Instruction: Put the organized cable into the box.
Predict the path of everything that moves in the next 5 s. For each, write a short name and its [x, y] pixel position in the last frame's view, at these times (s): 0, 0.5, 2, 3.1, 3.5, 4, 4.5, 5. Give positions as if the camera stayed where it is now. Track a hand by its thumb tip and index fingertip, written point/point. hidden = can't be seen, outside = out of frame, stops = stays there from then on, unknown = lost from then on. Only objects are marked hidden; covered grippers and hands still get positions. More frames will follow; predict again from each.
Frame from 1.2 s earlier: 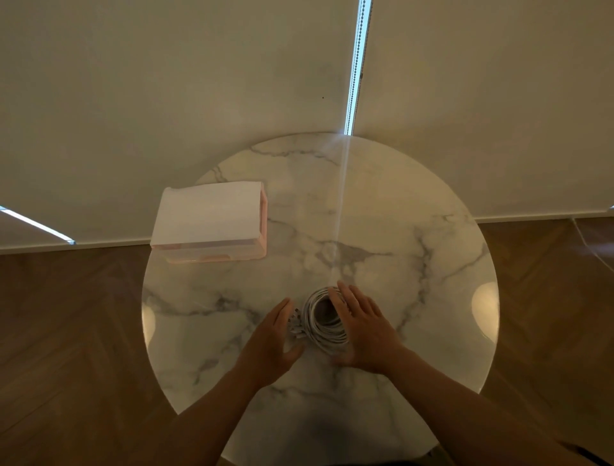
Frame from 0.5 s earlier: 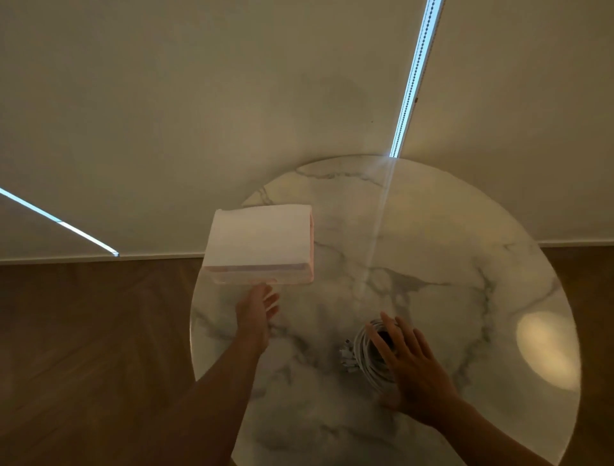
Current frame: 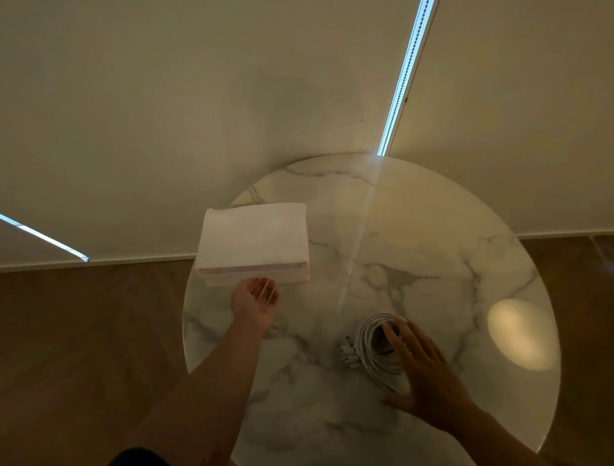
coiled white cable bundle: [380, 346] [380, 346] [381, 344] [382, 342] [342, 306] [251, 302] [258, 302] [262, 303]
clear plastic drawer: [253, 273] [252, 294] [251, 307] stops
left hand: [259, 282]/[263, 280] [257, 315]/[264, 312] [379, 372]/[371, 334] [376, 365]/[382, 322] [334, 333]/[342, 284] [232, 324]/[249, 275] [257, 322]/[258, 279] [260, 320]/[261, 281]
right hand: [381, 400]/[388, 323] [379, 401]/[391, 330] [373, 376]/[388, 306] [397, 374]/[390, 310] [359, 340]/[350, 272] [258, 329]/[257, 273] [260, 324]/[265, 273] [268, 320]/[270, 276]

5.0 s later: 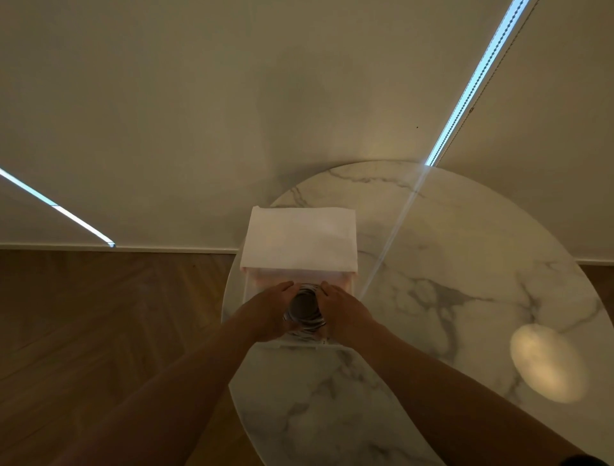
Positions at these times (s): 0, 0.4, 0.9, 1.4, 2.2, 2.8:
clear plastic drawer: [298, 311] [298, 311] [298, 311] [298, 307] [299, 284] [298, 279]
left hand: [305, 327]/[307, 286] [304, 321]/[300, 278] [242, 350]/[236, 278] [261, 342]/[253, 265] [255, 298]/[246, 261] [257, 282]/[252, 264]
right hand: [313, 328]/[316, 282] [316, 320]/[315, 290] [346, 364]/[368, 282] [331, 347]/[356, 274] [339, 301]/[352, 266] [341, 287]/[354, 273]

